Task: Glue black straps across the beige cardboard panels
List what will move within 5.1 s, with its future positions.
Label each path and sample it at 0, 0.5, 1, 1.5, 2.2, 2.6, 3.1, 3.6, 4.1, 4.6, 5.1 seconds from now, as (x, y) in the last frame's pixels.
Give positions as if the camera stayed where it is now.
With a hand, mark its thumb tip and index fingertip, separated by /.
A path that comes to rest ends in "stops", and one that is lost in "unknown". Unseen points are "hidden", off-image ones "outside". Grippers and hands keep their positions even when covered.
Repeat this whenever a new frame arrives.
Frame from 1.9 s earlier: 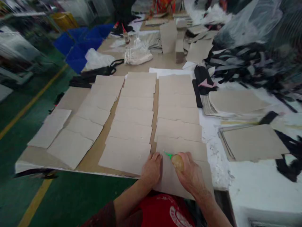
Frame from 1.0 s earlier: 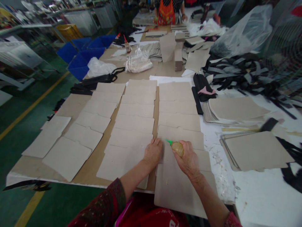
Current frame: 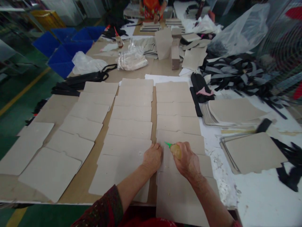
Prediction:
glue bottle with green nozzle: (175, 150) (178, 150) (217, 160) (212, 157) (210, 151) (186, 133) (174, 129) (175, 128) (205, 127) (204, 132) (204, 133)
left hand: (159, 154)/(162, 152) (159, 153)/(161, 151) (157, 152)/(161, 139) (156, 151)/(161, 139) (157, 152)/(161, 139) (157, 139)/(161, 135) (158, 136)/(161, 135) (159, 136)/(161, 135) (157, 135)/(162, 125) stops
right hand: (176, 153)/(177, 145) (177, 152)/(181, 146) (214, 161)/(221, 154) (210, 159)/(212, 153) (206, 152)/(212, 145) (184, 136)/(187, 129) (175, 132)/(175, 125) (175, 130)/(175, 124) (201, 129)/(206, 123) (202, 134)/(204, 128) (202, 134)/(204, 129)

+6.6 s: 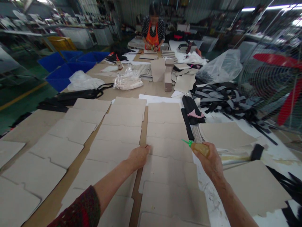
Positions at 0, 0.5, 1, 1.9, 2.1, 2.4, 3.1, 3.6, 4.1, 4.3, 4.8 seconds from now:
glue bottle with green nozzle: (200, 148) (188, 137) (189, 134) (164, 134) (162, 133) (163, 132) (188, 121) (184, 119) (184, 118) (182, 117) (164, 119)
left hand: (146, 155)/(150, 149) (146, 146)/(151, 143) (146, 146)/(150, 144) (148, 146)/(151, 144) (148, 146)/(151, 144) (148, 146)/(151, 144) (146, 135)/(151, 132) (151, 132)/(151, 129) stops
right hand: (196, 149)/(202, 144) (187, 138)/(189, 133) (188, 135)/(190, 131) (163, 136)/(165, 130) (162, 135)/(162, 129) (163, 134)/(164, 129) (184, 122)/(189, 117) (182, 120)/(184, 116) (183, 120)/(185, 116) (181, 119)/(183, 116) (163, 121)/(164, 116)

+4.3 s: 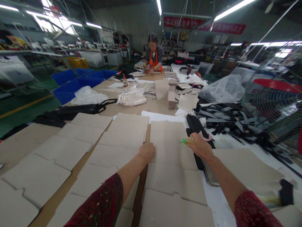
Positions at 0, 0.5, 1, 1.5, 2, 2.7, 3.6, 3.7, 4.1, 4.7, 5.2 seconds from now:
glue bottle with green nozzle: (190, 140) (169, 141) (166, 138) (171, 137) (187, 127) (184, 125) (173, 124) (170, 125) (163, 126) (163, 126) (213, 164)
right hand: (188, 142)/(191, 139) (167, 144)/(169, 137) (166, 141)/(167, 135) (170, 138)/(173, 133) (185, 130)/(189, 125) (184, 127)/(185, 123) (171, 126)/(174, 122) (168, 127)/(171, 122) (162, 128)/(164, 123) (162, 129)/(165, 124) (220, 162)/(215, 158)

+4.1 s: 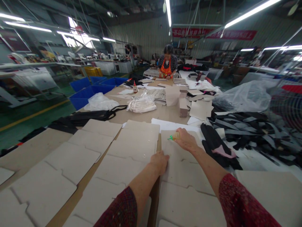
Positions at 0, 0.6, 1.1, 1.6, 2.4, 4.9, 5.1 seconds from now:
glue bottle with green nozzle: (176, 136) (177, 136) (249, 194) outside outside stops
right hand: (175, 139)/(177, 133) (176, 139)/(178, 134) (259, 193)/(249, 185) outside unknown

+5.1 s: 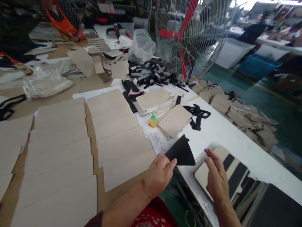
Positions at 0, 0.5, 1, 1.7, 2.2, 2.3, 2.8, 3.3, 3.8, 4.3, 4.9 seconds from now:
beige cardboard panel with black reverse side: (182, 152) (182, 156) (182, 157) (183, 158) (179, 153) (179, 153) (185, 161) (191, 163) (204, 170) (196, 145) (191, 157)
left hand: (172, 166)/(177, 162) (177, 171)/(183, 168) (175, 170)/(182, 168) (184, 183)/(191, 178) (189, 188)/(183, 159) (189, 189)/(183, 160) (193, 190)/(196, 174) (204, 204)/(204, 198) (209, 151)/(206, 149) (203, 135)/(195, 147) (207, 131)/(196, 148)
right hand: (208, 161)/(207, 152) (202, 164)/(207, 159) (216, 168)/(209, 172) (194, 170)/(194, 184) (186, 178)/(184, 175) (186, 179)/(183, 174) (198, 176)/(198, 172) unknown

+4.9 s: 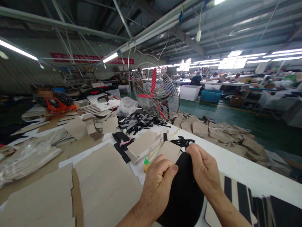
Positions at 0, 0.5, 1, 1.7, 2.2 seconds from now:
beige cardboard panel with black reverse side: (183, 191) (179, 181) (179, 187) (180, 184) (183, 172)
left hand: (175, 164)/(173, 179) (172, 163)/(170, 177) (169, 162)/(164, 176) (174, 163)/(169, 176) (177, 159)/(175, 170)
right hand: (191, 147)/(189, 160) (178, 156)/(180, 159) (195, 140)/(191, 142) (190, 145)/(193, 157) (180, 155)/(185, 161)

